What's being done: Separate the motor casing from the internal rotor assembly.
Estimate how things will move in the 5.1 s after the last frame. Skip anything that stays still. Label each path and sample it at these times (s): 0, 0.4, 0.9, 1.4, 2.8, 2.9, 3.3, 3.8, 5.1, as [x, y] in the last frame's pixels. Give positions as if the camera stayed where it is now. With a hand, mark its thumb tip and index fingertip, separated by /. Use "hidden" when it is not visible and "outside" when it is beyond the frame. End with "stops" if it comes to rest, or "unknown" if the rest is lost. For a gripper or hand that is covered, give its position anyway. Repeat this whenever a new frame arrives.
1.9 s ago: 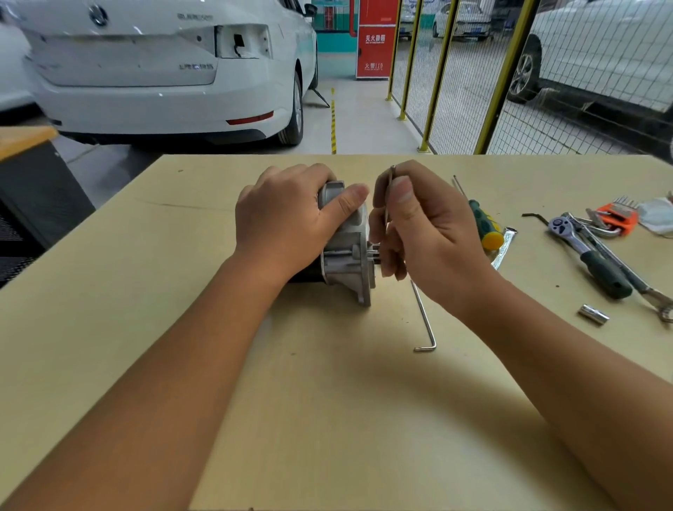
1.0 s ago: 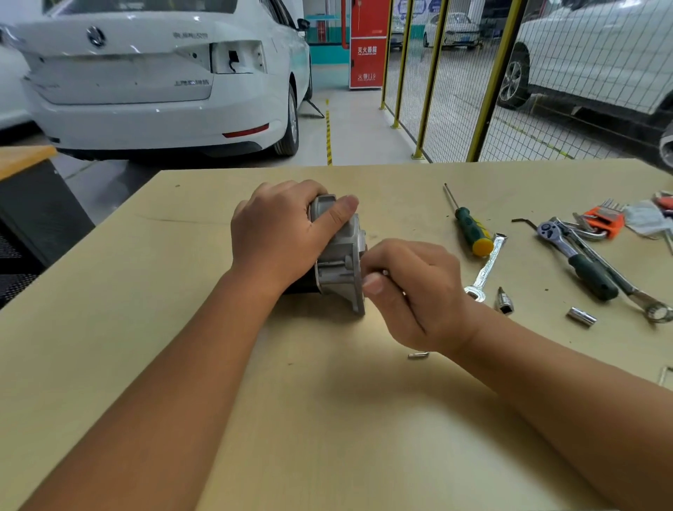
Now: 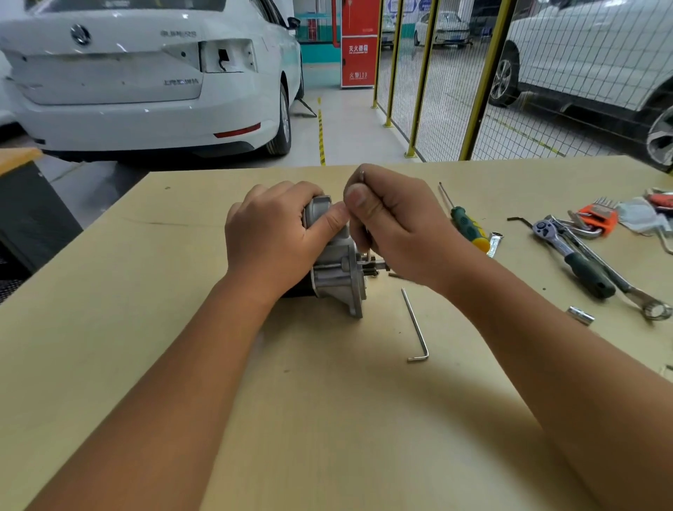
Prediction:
long silver L-shaped hex key: [366, 211] [350, 256] [367, 289] [386, 230] [375, 289] [384, 265] [368, 211] [371, 303] [396, 206]
left hand: [344, 197]/[321, 200] [347, 199]/[322, 202] [344, 193]/[323, 201] [343, 199]/[322, 203] [337, 268]/[318, 183] stops
right hand: [352, 186]/[355, 214] [336, 249]/[346, 264] [354, 315]/[372, 317] [366, 249]/[361, 248] [372, 272]/[362, 280] [371, 264]/[363, 265] [360, 241]/[367, 239] [365, 283]/[368, 283] [368, 245]/[383, 245]

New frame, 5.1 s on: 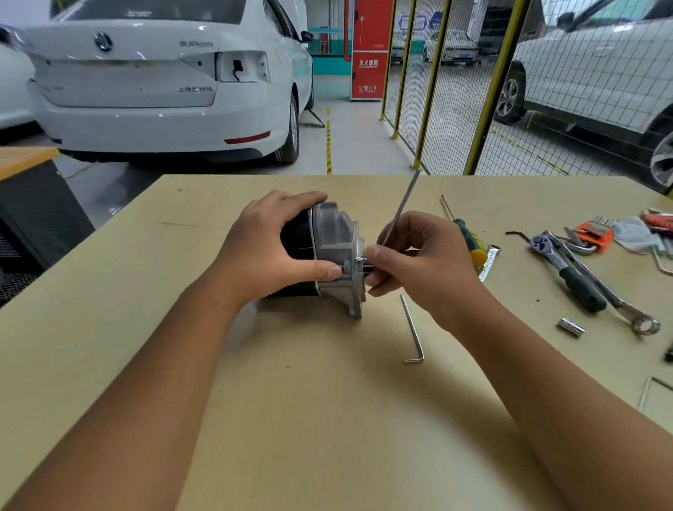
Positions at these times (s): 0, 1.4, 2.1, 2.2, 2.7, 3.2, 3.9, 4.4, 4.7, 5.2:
long silver L-shaped hex key: [397, 216] [368, 236] [371, 269] [385, 264] [364, 224] [380, 248] [368, 219] [381, 221] [376, 212] [371, 210]
right hand: [370, 251]/[384, 252] [360, 273]/[374, 270] [366, 278]/[363, 276] [364, 271]/[366, 266] [359, 253]/[369, 258] [364, 258]/[372, 261] [362, 254]/[369, 251] [364, 259]/[380, 259] [361, 248]/[367, 242] [359, 246]/[372, 244]

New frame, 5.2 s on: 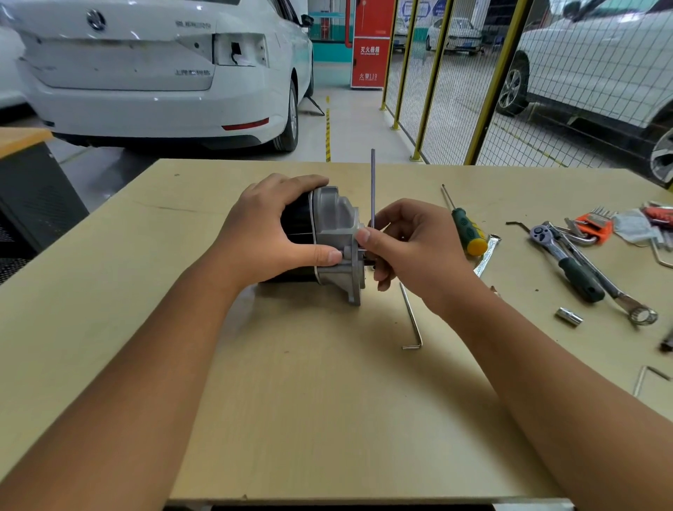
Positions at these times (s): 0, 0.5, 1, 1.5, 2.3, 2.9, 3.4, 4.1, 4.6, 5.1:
long silver L-shaped hex key: [373, 195] [368, 196] [374, 207] [381, 200] [369, 249] [376, 198] [378, 255] [375, 196] [371, 280] [374, 200]
right hand: [360, 231]/[373, 229] [358, 240]/[372, 237] [361, 245]/[376, 242] [362, 238]/[370, 227] [364, 258]/[377, 256] [368, 234]/[369, 230] [369, 258]/[377, 254] [363, 235]/[373, 227] [367, 269]/[370, 261] [362, 238]/[371, 231]

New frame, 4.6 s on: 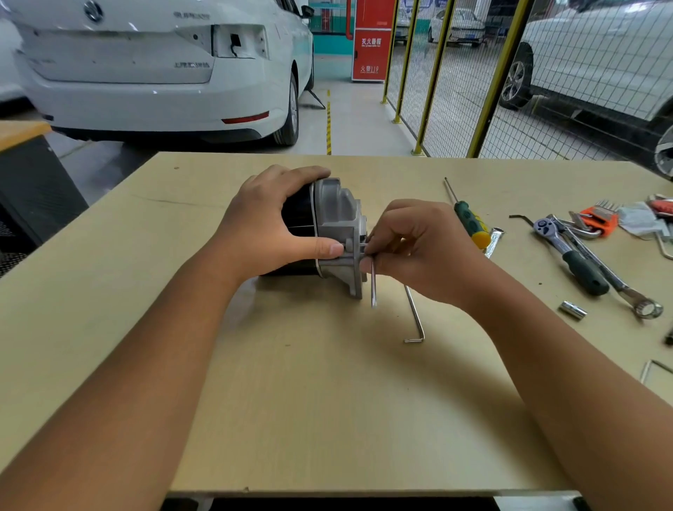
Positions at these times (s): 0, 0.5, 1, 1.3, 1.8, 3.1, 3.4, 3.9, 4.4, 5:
long silver L-shaped hex key: [373, 273] [376, 192] [373, 188] [368, 198] [401, 231] [403, 247] [401, 243] [404, 242] stops
right hand: [369, 262]/[372, 254] [364, 231]/[373, 224] [363, 231]/[374, 226] [365, 237]/[373, 231] [429, 223]/[426, 236] [423, 242]/[422, 258] [414, 234]/[416, 253] [417, 232]/[422, 255] [414, 240]/[415, 245] [416, 248]/[416, 251]

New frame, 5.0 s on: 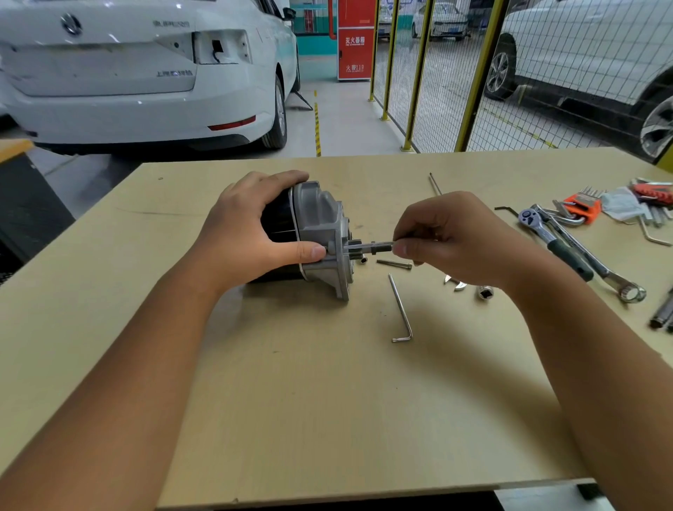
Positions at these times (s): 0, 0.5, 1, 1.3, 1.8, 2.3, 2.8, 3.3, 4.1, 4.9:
right hand: [398, 246]/[398, 249] [391, 227]/[396, 243] [390, 229]/[396, 239] [385, 244]/[392, 247] [388, 242]/[393, 247] [387, 226]/[389, 243] [383, 245]/[389, 247] [383, 240]/[383, 245] [383, 251]/[382, 249] [380, 244]/[376, 244]

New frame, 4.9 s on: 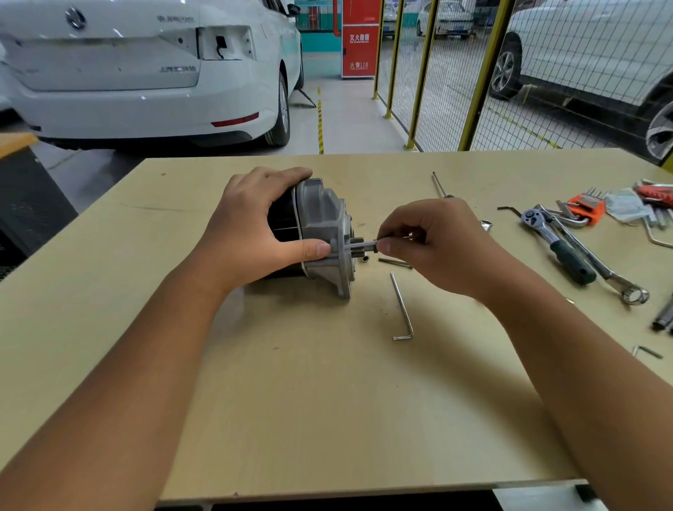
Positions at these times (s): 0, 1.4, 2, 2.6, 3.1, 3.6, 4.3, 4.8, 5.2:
left hand: [327, 245]/[309, 171] [327, 245]/[307, 170] [326, 246]/[307, 171] [314, 243]/[305, 171] stops

